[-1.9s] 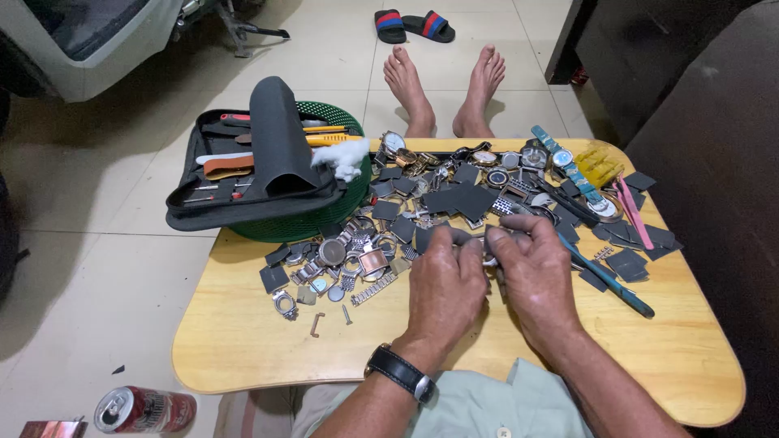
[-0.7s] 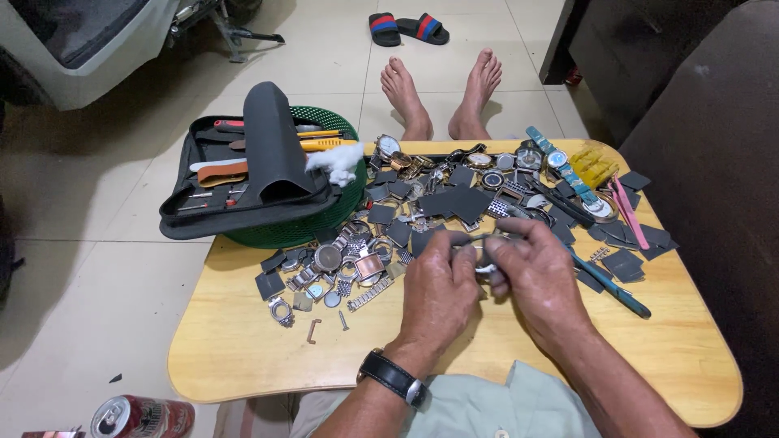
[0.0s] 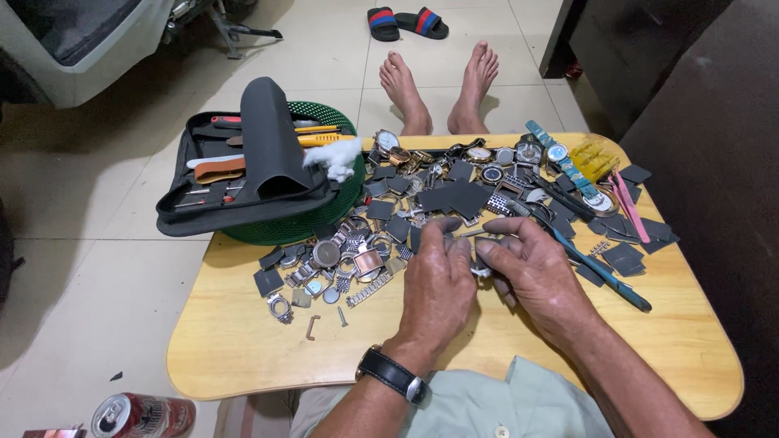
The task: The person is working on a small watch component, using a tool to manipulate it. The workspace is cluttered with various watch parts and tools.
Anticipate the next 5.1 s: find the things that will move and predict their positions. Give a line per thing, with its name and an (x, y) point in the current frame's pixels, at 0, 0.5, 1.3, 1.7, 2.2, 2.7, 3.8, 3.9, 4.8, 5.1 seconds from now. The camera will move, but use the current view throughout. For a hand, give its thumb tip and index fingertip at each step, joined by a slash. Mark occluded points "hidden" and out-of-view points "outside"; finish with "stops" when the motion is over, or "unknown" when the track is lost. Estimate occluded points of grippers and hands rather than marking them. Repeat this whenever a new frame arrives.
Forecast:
silver round watch case: (480, 268) (478, 272) (485, 269) (487, 269) (483, 268) (484, 268) (486, 264) (480, 262) (493, 272) (496, 259)
small dark sandpaper piece: (482, 253) (480, 253) (487, 244) (488, 245) (484, 253) (482, 251) (486, 246) (482, 248) (485, 247) (498, 240)
left hand: (457, 241)/(457, 220) (454, 241)/(455, 225) (461, 241)/(469, 233) (470, 243)/(479, 252) (468, 244)/(475, 248) (464, 251)/(458, 221) (459, 252)/(461, 222) (456, 246)/(456, 220) (468, 250)/(469, 227) (474, 256)/(467, 223)
right hand: (481, 248)/(489, 230) (478, 253)/(487, 227) (489, 241)/(498, 221) (491, 239)/(501, 223) (484, 247)/(493, 231) (485, 242)/(487, 225) (492, 238)/(496, 225) (482, 244)/(485, 228) (488, 243)/(488, 231) (503, 232)/(506, 223)

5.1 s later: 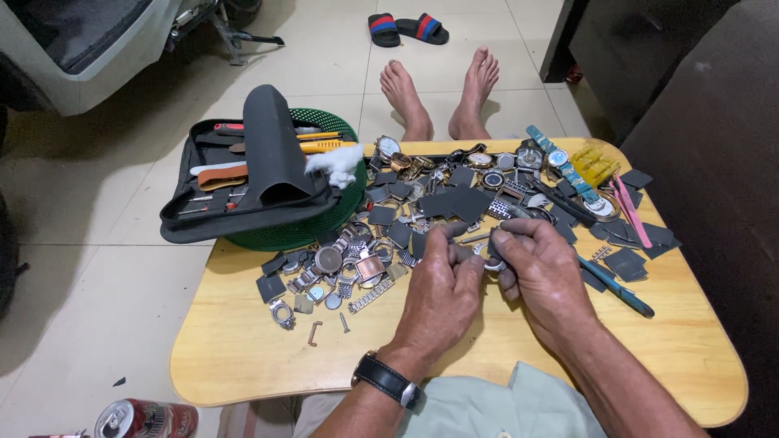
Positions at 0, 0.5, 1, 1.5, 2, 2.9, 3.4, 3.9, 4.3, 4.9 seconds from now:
silver round watch case: (493, 263) (488, 274) (478, 273) (486, 265) (486, 268) (483, 268) (486, 270) (476, 269) (478, 264) (482, 260)
small dark sandpaper piece: (495, 243) (479, 257) (476, 260) (487, 246) (483, 252) (483, 256) (480, 250) (479, 258) (483, 254) (485, 253)
left hand: (471, 260)/(464, 226) (458, 263)/(461, 228) (454, 258)/(453, 227) (462, 259)/(471, 242) (463, 260)/(464, 237) (465, 254)/(476, 255) (464, 253)/(460, 227) (456, 251)/(466, 245) (457, 249)/(457, 234) (463, 254)/(474, 252)
right hand: (500, 236)/(503, 226) (485, 250)/(486, 231) (478, 251)/(486, 227) (493, 238)/(502, 224) (485, 245)/(495, 226) (487, 247)/(497, 227) (489, 241)/(498, 229) (485, 250)/(491, 229) (491, 244)/(498, 225) (494, 245)/(504, 224)

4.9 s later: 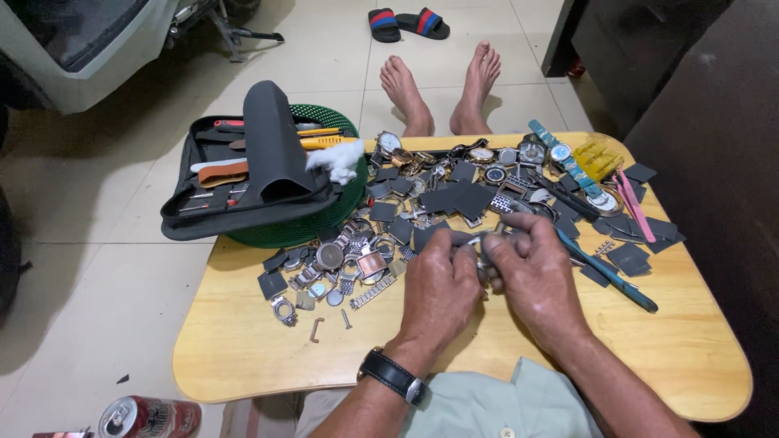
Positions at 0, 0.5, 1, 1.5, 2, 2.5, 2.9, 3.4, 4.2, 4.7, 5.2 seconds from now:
left hand: (463, 251)/(474, 248) (457, 247)/(469, 248) (467, 253)/(478, 240) (458, 248)/(471, 241) (468, 251)/(476, 248) (454, 245)/(463, 237) (469, 246)/(476, 253) (459, 240)/(469, 240) (470, 247)/(480, 252) (454, 242)/(466, 244) (459, 238)/(461, 230)

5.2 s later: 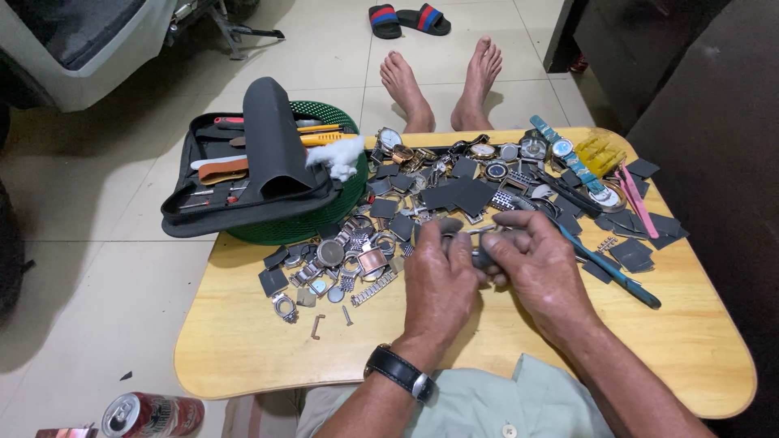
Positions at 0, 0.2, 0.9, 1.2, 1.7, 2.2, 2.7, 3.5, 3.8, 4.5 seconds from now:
small dark sandpaper piece: (483, 251) (488, 242) (486, 244) (482, 248) (486, 250) (487, 243) (491, 241) (495, 235) (494, 237) (486, 245)
left hand: (461, 235)/(463, 227) (463, 242)/(474, 238) (463, 242)/(472, 236) (461, 242)/(472, 239) (468, 244)/(475, 233) (466, 243)/(479, 240) (463, 242)/(473, 244) (476, 248)/(483, 250) (475, 247)/(484, 242) (468, 241)/(478, 241)
right hand: (487, 240)/(499, 220) (495, 236)/(504, 218) (490, 239)/(504, 217) (488, 240)/(498, 221) (491, 242)/(499, 222) (493, 234)/(503, 215) (497, 234)/(506, 220) (506, 228)/(514, 215) (504, 230)/(513, 217) (492, 237)/(503, 223)

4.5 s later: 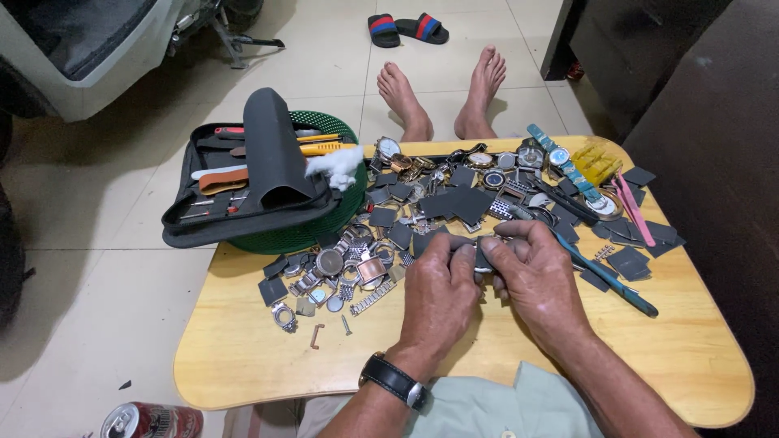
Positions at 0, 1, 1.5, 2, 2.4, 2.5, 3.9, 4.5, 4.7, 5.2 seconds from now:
left hand: (465, 248)/(475, 248) (465, 249)/(467, 232) (469, 253)/(464, 229) (462, 249)/(462, 232) (465, 253)/(473, 248) (468, 253)/(481, 253) (471, 270)/(461, 228) (468, 261)/(461, 228) (469, 259)/(466, 227) (473, 265)/(466, 232)
right hand: (489, 244)/(500, 230) (488, 242)/(493, 230) (491, 244)/(500, 226) (484, 248)/(480, 231) (497, 241)/(499, 224) (494, 241)/(496, 228) (494, 244)/(501, 224) (496, 240)/(499, 222) (502, 236)/(502, 220) (493, 243)/(492, 228)

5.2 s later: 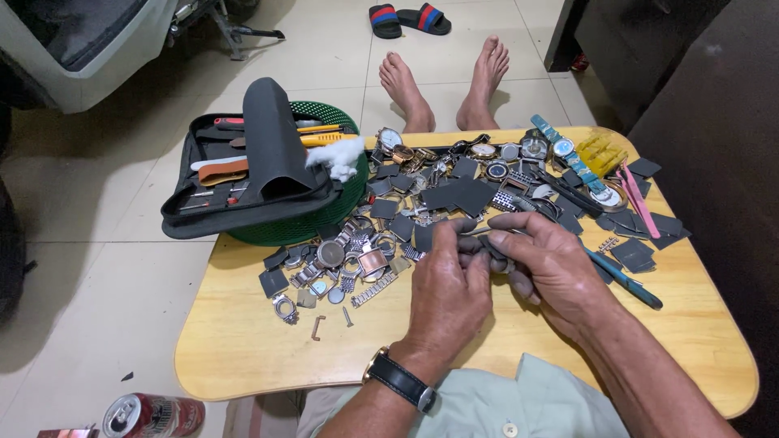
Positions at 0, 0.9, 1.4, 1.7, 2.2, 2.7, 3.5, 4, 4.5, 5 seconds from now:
left hand: (477, 258)/(470, 224) (478, 257)/(469, 219) (473, 250)/(482, 233) (472, 248)/(482, 232) (467, 244)/(477, 240) (486, 249)/(490, 251) (487, 254)/(487, 251) (485, 252)/(483, 248) (489, 255)/(490, 253) (471, 241)/(477, 239)

